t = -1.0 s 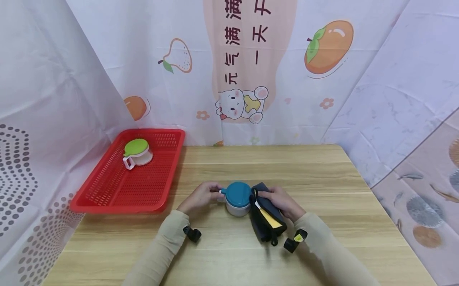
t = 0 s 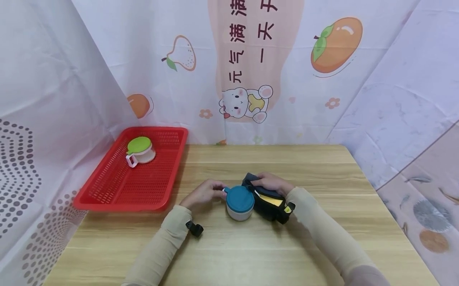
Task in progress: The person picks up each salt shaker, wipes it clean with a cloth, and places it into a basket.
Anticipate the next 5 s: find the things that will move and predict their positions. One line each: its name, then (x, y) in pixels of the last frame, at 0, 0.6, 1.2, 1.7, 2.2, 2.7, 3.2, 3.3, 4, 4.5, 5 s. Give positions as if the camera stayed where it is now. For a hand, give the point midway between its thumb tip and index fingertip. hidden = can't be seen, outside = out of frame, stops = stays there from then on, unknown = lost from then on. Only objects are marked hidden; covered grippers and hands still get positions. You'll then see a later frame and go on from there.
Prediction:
dark grey and yellow cloth: (268, 199) (270, 208) (271, 221) (271, 216) (271, 211) (269, 203) (260, 194) (259, 193) (260, 194) (269, 204) (272, 216)
right hand: (249, 184) (256, 192) (260, 206) (258, 200) (258, 196) (250, 192) (240, 186) (239, 186) (240, 186) (251, 193) (259, 201)

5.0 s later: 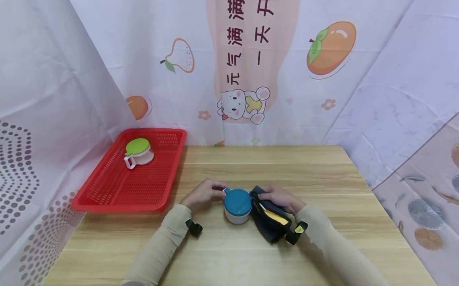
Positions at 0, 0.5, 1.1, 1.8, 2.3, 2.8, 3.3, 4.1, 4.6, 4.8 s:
white salt shaker with blue lid: (237, 206) (237, 205) (236, 206) (236, 205) (237, 205) (237, 200) (238, 197) (240, 191) (241, 184) (241, 182)
dark grey and yellow cloth: (270, 215) (268, 211) (263, 200) (255, 193) (257, 193) (262, 195) (264, 199) (265, 200) (261, 198) (259, 199)
left hand: (226, 194) (226, 194) (226, 192) (226, 192) (227, 192) (225, 189) (225, 188) (226, 186) (225, 182) (226, 182)
right hand: (257, 201) (254, 197) (244, 190) (235, 185) (237, 185) (245, 183) (253, 185) (258, 185) stops

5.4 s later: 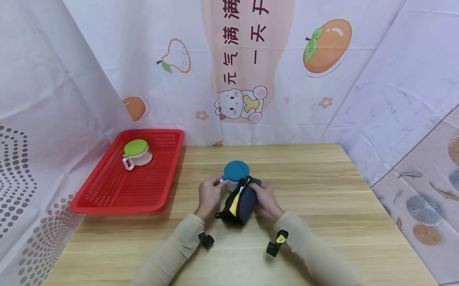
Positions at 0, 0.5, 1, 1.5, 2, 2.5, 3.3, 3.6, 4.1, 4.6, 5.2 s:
white salt shaker with blue lid: (237, 175) (237, 175) (237, 174) (235, 178) (238, 183) (239, 186) stops
dark grey and yellow cloth: (240, 203) (229, 208) (234, 208) (250, 203) (259, 202) (264, 202) (266, 200) (268, 198) (269, 191) (265, 187) (260, 191)
left hand: (224, 180) (225, 181) (226, 182) (223, 183) (223, 186) stops
right hand: (249, 186) (234, 193) (241, 192) (252, 188) (257, 186) (259, 184) (260, 183) (261, 182) (258, 176) (251, 176) (243, 185)

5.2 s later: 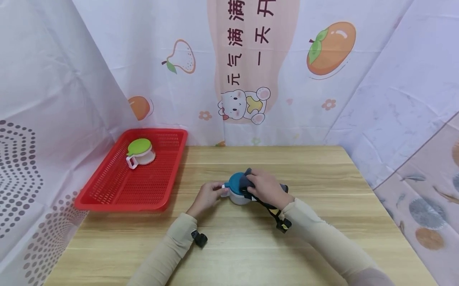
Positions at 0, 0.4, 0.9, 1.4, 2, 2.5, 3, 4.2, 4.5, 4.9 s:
dark grey and yellow cloth: (262, 191) (261, 190) (257, 190) (252, 190) (247, 183) (250, 179) (260, 179) (268, 188) (268, 190) (265, 192)
right hand: (245, 185) (244, 187) (239, 189) (233, 188) (229, 183) (230, 178) (240, 176) (250, 185) (250, 186) (247, 189)

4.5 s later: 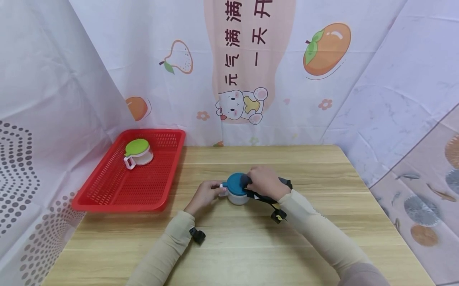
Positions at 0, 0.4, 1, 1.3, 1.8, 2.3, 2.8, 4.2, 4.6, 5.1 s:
dark grey and yellow cloth: (265, 189) (262, 192) (253, 192) (248, 190) (246, 184) (253, 181) (260, 184) (254, 193) (246, 188) (249, 182)
right hand: (247, 186) (245, 188) (233, 190) (230, 187) (228, 181) (236, 177) (243, 179) (235, 190) (229, 186) (234, 179)

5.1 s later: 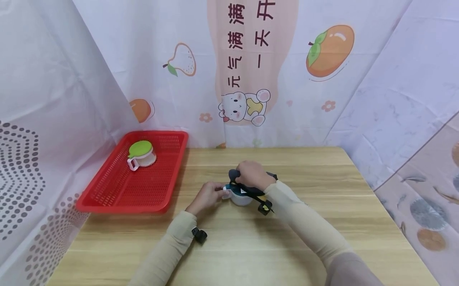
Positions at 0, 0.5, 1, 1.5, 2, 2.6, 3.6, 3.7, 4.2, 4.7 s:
white salt shaker with blue lid: (241, 191) (242, 189) (240, 187) (240, 185) (239, 183) (236, 181) (231, 175) (229, 174) (229, 172) (223, 168)
dark grey and yellow cloth: (252, 184) (265, 186) (271, 186) (277, 189) (280, 191) (284, 194) (290, 201) stops
left hand: (228, 194) (228, 193) (227, 189) (227, 189) (225, 187) (222, 188) (215, 181) (214, 180) (212, 175) (207, 170)
right hand: (236, 181) (250, 180) (257, 177) (266, 178) (269, 180) (273, 182) (279, 192) stops

